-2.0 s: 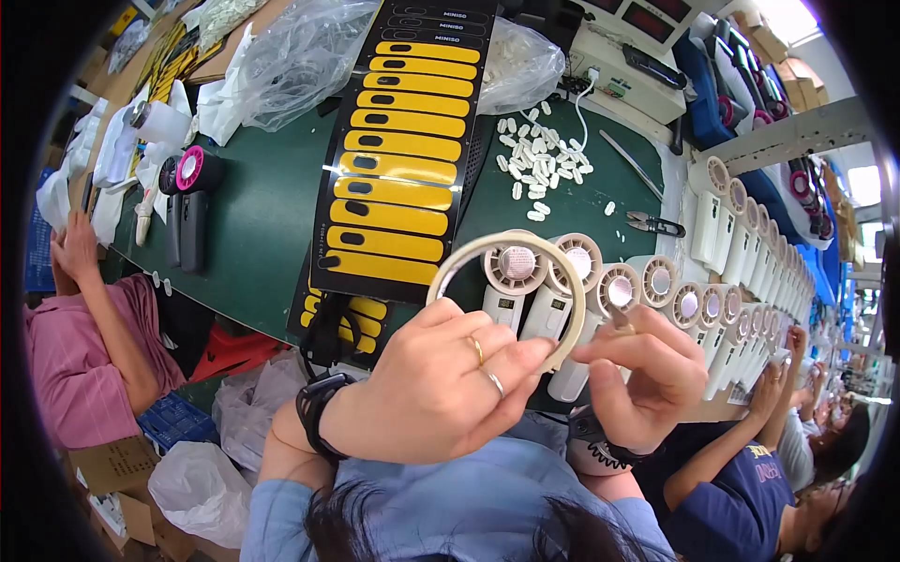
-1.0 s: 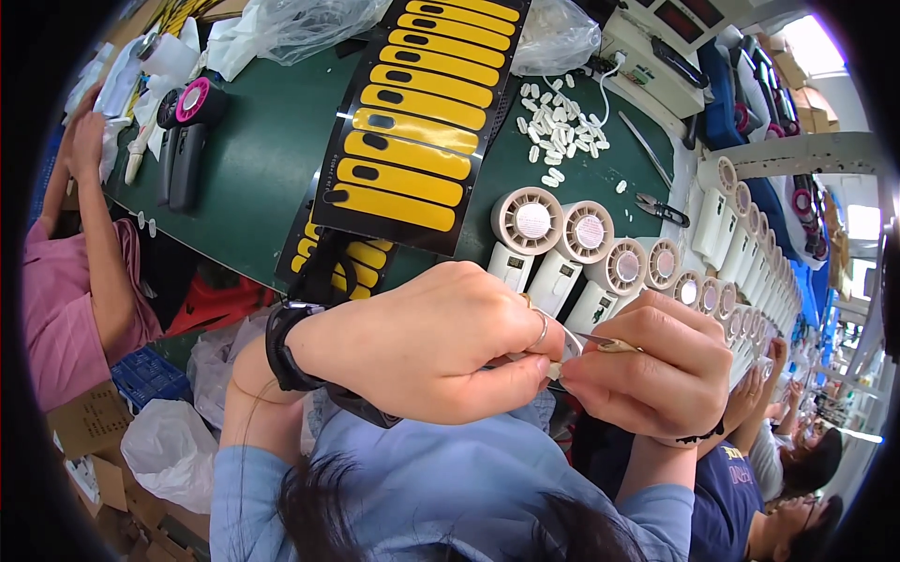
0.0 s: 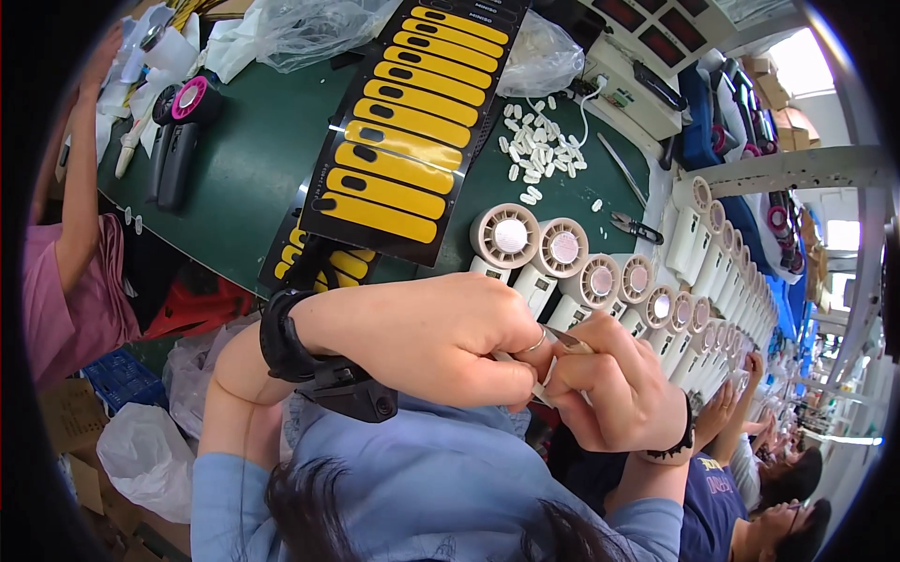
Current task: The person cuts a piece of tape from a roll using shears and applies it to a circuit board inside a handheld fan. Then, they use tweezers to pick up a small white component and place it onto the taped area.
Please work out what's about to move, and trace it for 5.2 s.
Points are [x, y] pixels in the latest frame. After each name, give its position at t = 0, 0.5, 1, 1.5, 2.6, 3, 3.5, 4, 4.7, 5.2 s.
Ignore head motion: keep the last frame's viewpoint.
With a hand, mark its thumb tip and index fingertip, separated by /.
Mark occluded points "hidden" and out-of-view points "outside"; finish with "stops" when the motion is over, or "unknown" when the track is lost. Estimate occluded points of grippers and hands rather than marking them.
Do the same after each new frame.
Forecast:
cream tape roll: [543, 372] [546, 389] [545, 388] [548, 377] [518, 241] [526, 255] [519, 252] [510, 253] stops
small blade with tape-wrapped handle: [572, 343] [603, 368] [620, 349] [587, 336] [606, 249] [629, 290] [644, 316] [631, 317] [610, 303] [610, 298]
left hand: [510, 383]/[509, 390] [529, 386]/[525, 403] [528, 381]/[519, 404] [532, 376]/[522, 397] [554, 328]/[556, 299] [547, 322]/[556, 298] [533, 337]/[540, 317] [529, 331]/[541, 312] [518, 323]/[540, 303] [523, 326]/[542, 309]
right hand: [551, 382]/[562, 376] [555, 382]/[570, 387] [543, 390]/[571, 373] [549, 394]/[563, 373] [560, 305]/[573, 295] [548, 318]/[573, 312] [586, 354]/[595, 338] [561, 340]/[573, 332] [552, 340]/[569, 323] [555, 339]/[572, 331]

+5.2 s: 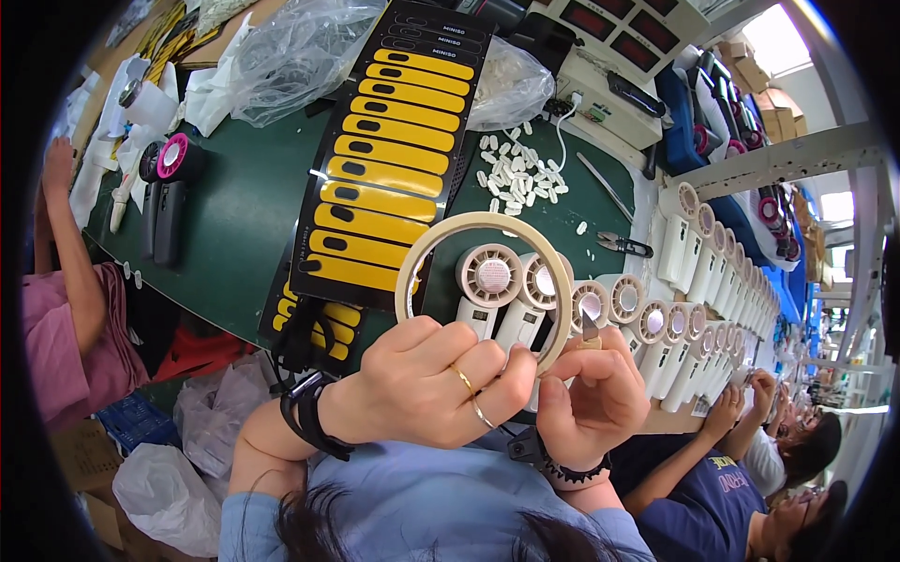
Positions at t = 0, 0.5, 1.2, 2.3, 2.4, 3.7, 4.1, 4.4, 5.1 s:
cream tape roll: [484, 298] [494, 301] [497, 302] [539, 308] [542, 308] [530, 302] [524, 309] [530, 311] [531, 281]
small blade with tape-wrapped handle: [591, 336] [590, 342] [606, 349] hidden hidden [653, 360] [614, 375] [618, 377] [614, 333]
left hand: [507, 369]/[523, 355] [510, 372]/[524, 356] [505, 371]/[524, 352] [521, 357]/[533, 346] [524, 357]/[535, 346] [532, 375]/[546, 364] [527, 383]/[543, 369] [531, 385]/[549, 372] [531, 353]/[560, 337]
right hand: [539, 380]/[554, 371] [531, 379]/[557, 379] [534, 386]/[560, 375] [536, 384]/[561, 376] [537, 382]/[561, 374] [603, 372]/[610, 368] [532, 392]/[564, 384] [537, 388]/[566, 388] [559, 362]/[581, 359]

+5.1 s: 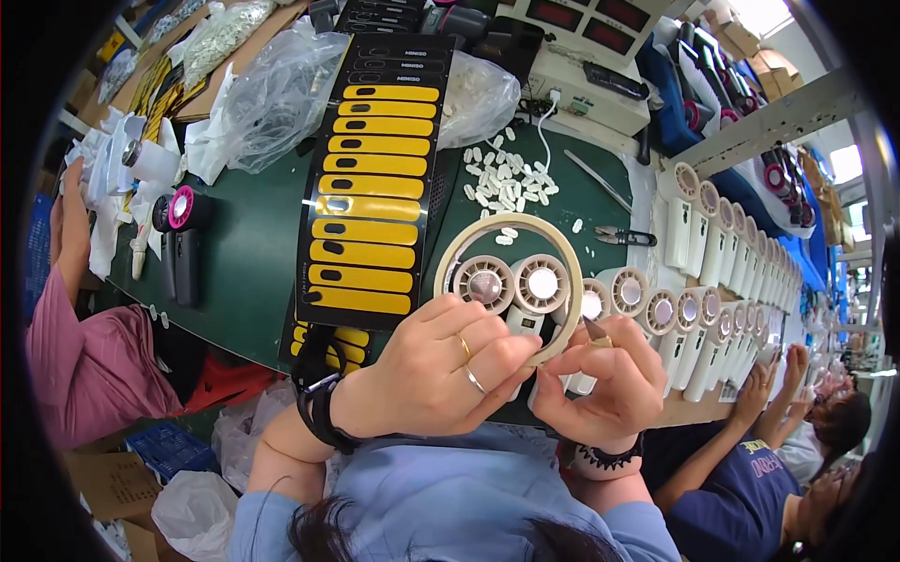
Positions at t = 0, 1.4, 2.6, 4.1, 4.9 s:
cream tape roll: [508, 292] [461, 268] [489, 300] [454, 296] [505, 313]
small blade with tape-wrapped handle: [598, 334] [641, 383] [581, 350] hidden [585, 193]
left hand: [516, 361]/[537, 344] [483, 354]/[477, 357] [499, 386]/[504, 385] [456, 334]/[470, 334] [474, 299]/[472, 285]
right hand: [546, 368]/[565, 363] [544, 395]/[572, 395] [530, 377]/[548, 372] [647, 253]/[639, 244] [639, 249]/[631, 229]

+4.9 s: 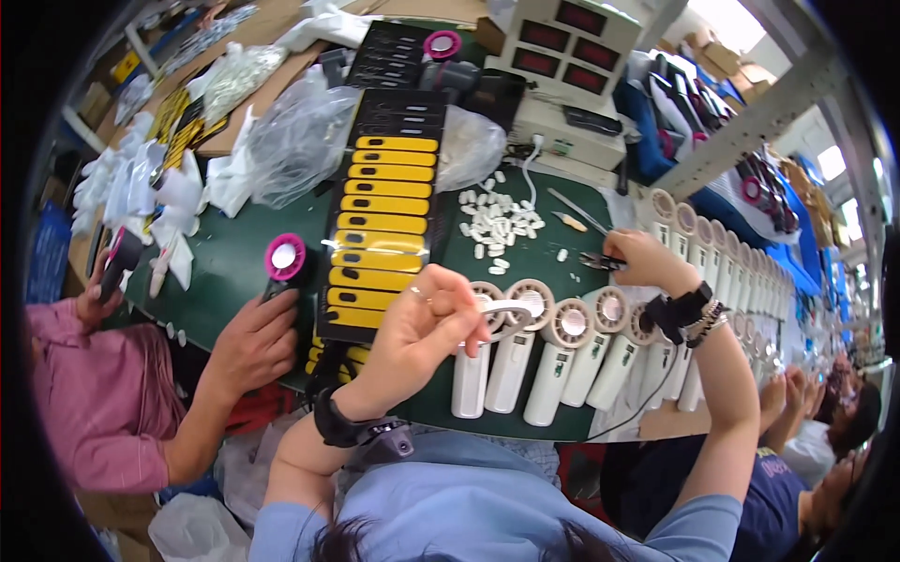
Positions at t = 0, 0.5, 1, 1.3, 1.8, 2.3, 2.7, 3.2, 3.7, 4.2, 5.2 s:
cream tape roll: [495, 320] [476, 310] [476, 337] [477, 333] [472, 333] [445, 333] [432, 322] [438, 328] [441, 329] [437, 327] [408, 331]
black thread shears: [605, 261] [642, 257] [512, 365] [505, 362] [502, 352] [526, 415] [522, 403] [577, 334] [519, 326] [518, 310] [547, 362]
left hand: [469, 310]/[467, 299] [466, 332]/[461, 318] [446, 360]/[440, 346] [452, 351]/[450, 338] [450, 349]/[450, 337] [459, 401]/[446, 394] [453, 394]/[442, 393] [462, 377]/[459, 365] [448, 377]/[440, 368] [450, 386]/[450, 362] [441, 390]/[447, 351]
right hand: [622, 271]/[613, 254] [632, 282]/[623, 262] [495, 376]/[511, 352] [491, 374]/[503, 355] [497, 362]/[501, 355] [509, 446]/[517, 380] [496, 438]/[515, 371] [522, 345]/[529, 333] [471, 338]/[470, 315] [478, 336]/[468, 324] [477, 391]/[468, 364]

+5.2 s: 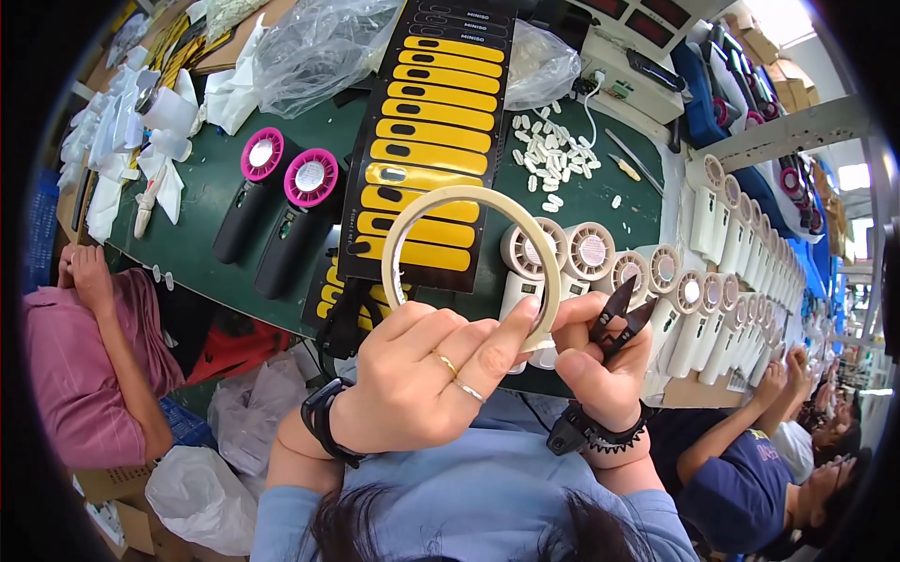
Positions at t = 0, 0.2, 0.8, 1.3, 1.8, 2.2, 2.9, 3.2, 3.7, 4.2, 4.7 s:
cream tape roll: [471, 271] [477, 265] [402, 238] [188, 201] [168, 190] [160, 198] [154, 220] [154, 228] [148, 243] [154, 243] [157, 249]
black thread shears: [617, 322] [621, 313] [633, 220] [620, 225] stops
left hand: [506, 349]/[526, 302] [505, 337]/[528, 292] [433, 312]/[435, 281] [174, 239]/[191, 218] [138, 206]/[156, 192] [131, 213]/[147, 201] [119, 230]/[138, 217] [117, 237]/[136, 225] [111, 252]/[131, 236] [116, 252]/[134, 237] [116, 256]/[137, 243]
right hand: [549, 352]/[543, 319] [565, 342]/[556, 304] [642, 228]/[638, 215] [624, 175]/[637, 170] [661, 172]/[669, 169] [658, 183]/[666, 180] [657, 185]/[663, 182] stops

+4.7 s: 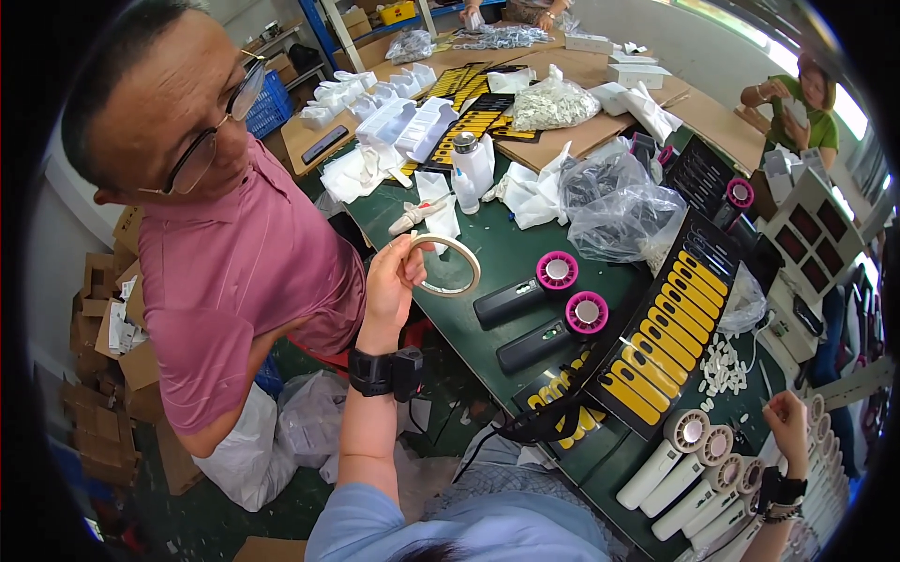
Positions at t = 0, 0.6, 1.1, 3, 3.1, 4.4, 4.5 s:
cream tape roll: [443, 266] [434, 237] [459, 226] [686, 433] [688, 433] [703, 425] [703, 425]
black thread shears: [739, 435] [739, 435] [739, 435] [739, 435] [739, 435] [691, 459] [692, 462]
small blade with tape-wrapped handle: hidden [803, 448] [789, 555] [780, 410] stops
left hand: [402, 237]/[428, 246] [418, 226]/[426, 219] [449, 236]/[452, 232] [664, 414]/[670, 429] [665, 417]/[670, 430] [689, 433]/[696, 436] [686, 433]/[696, 432]
right hand: [770, 413]/[775, 410] [797, 462]/[803, 451] [783, 552]/[788, 550] [758, 433]/[760, 423] [751, 438]/[752, 430] [669, 471]/[692, 458] [672, 473]/[695, 456]

